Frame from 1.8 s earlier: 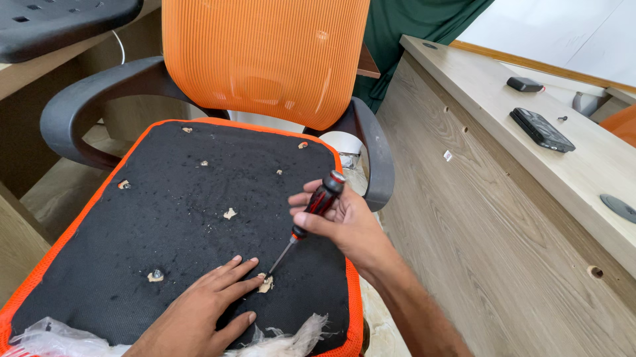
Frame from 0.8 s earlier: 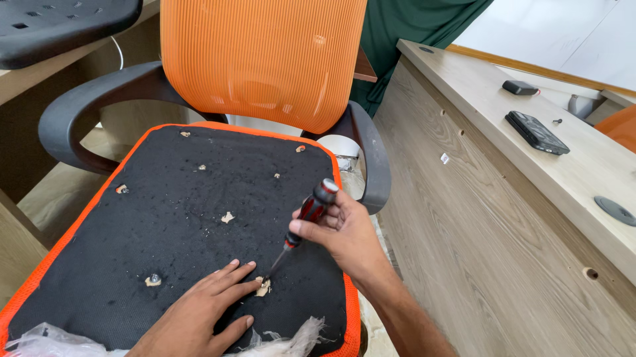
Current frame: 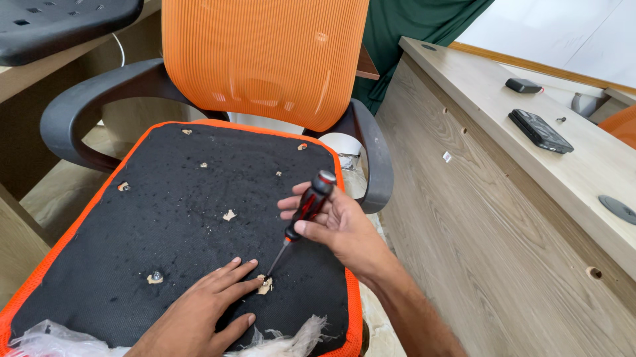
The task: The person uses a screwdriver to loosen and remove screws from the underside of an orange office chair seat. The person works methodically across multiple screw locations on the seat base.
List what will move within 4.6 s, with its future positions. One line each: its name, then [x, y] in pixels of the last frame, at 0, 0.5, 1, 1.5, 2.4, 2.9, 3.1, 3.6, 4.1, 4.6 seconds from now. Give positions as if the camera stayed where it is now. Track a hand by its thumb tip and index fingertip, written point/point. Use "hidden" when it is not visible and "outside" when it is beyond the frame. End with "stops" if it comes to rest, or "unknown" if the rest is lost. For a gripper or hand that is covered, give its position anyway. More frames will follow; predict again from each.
right hand: [297, 229]/[296, 192] [293, 228]/[301, 203] [296, 231]/[293, 196] [298, 231]/[303, 201] [301, 228]/[297, 195] [298, 227]/[309, 202] [301, 231]/[298, 200] [300, 223]/[307, 192] [296, 234]/[298, 204] [298, 227]/[305, 191]

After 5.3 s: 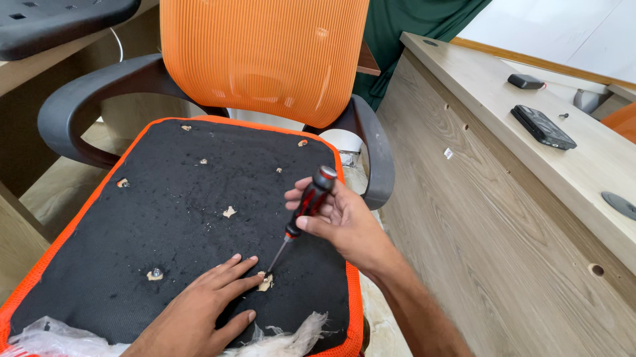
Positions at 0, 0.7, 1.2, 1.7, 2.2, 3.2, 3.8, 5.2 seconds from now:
right hand: [300, 223]/[301, 188] [300, 224]/[304, 186] [292, 237]/[292, 204] [301, 220]/[309, 187] [298, 233]/[298, 201] [302, 229]/[297, 197] [303, 216]/[312, 182] [302, 212]/[313, 181]

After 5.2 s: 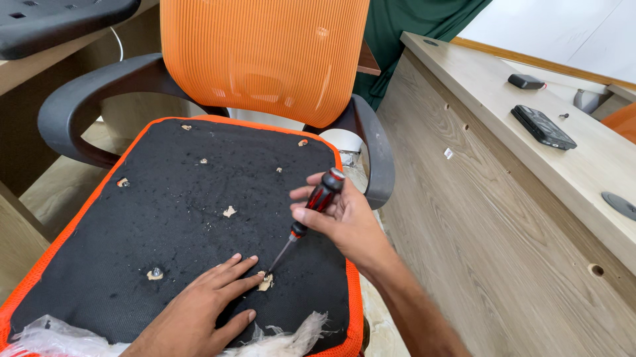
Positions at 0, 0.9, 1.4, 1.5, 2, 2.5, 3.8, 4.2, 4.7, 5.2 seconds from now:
red and black screwdriver: [313, 207] [309, 218] [309, 215] [305, 212] [298, 215] [299, 214] [302, 218] stops
left hand: [253, 316]/[260, 277] [247, 315]/[260, 276] [248, 312]/[263, 272] [255, 307]/[266, 271] [273, 282]/[266, 268] [267, 283]/[263, 271] [266, 283]/[267, 259] stops
right hand: [301, 213]/[312, 182] [318, 192]/[303, 197] [302, 201]/[310, 196] [290, 212]/[303, 188] [288, 225]/[291, 189] [283, 222]/[301, 190] [298, 232]/[292, 204] [291, 233]/[297, 203] [294, 227]/[303, 192] [293, 231]/[291, 203]

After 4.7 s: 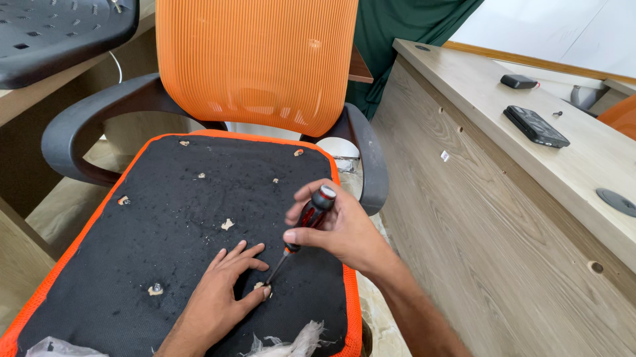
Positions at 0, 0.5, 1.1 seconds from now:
right hand: [291, 235]/[298, 200] [289, 240]/[287, 211] [292, 240]/[288, 205]

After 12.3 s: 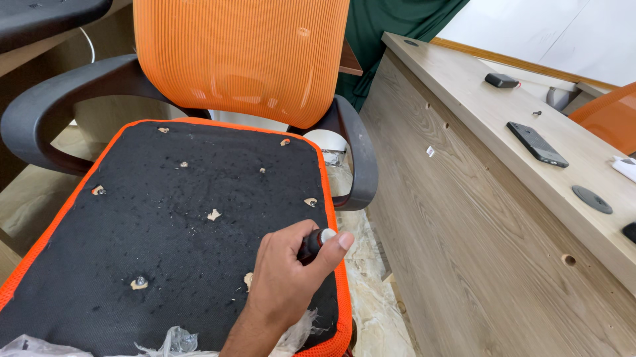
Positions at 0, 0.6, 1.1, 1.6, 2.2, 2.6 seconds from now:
red and black screwdriver: [311, 247] [310, 243] [315, 252] [307, 253] [313, 250] [317, 233]
phone in black patterned case: [631, 232] [631, 232] hidden hidden [590, 193] [590, 193]
left hand: [349, 236]/[308, 266] [346, 232]/[313, 244] [348, 244]/[312, 251] [347, 249]/[310, 253] [347, 258]/[317, 241] [313, 252]/[303, 233]

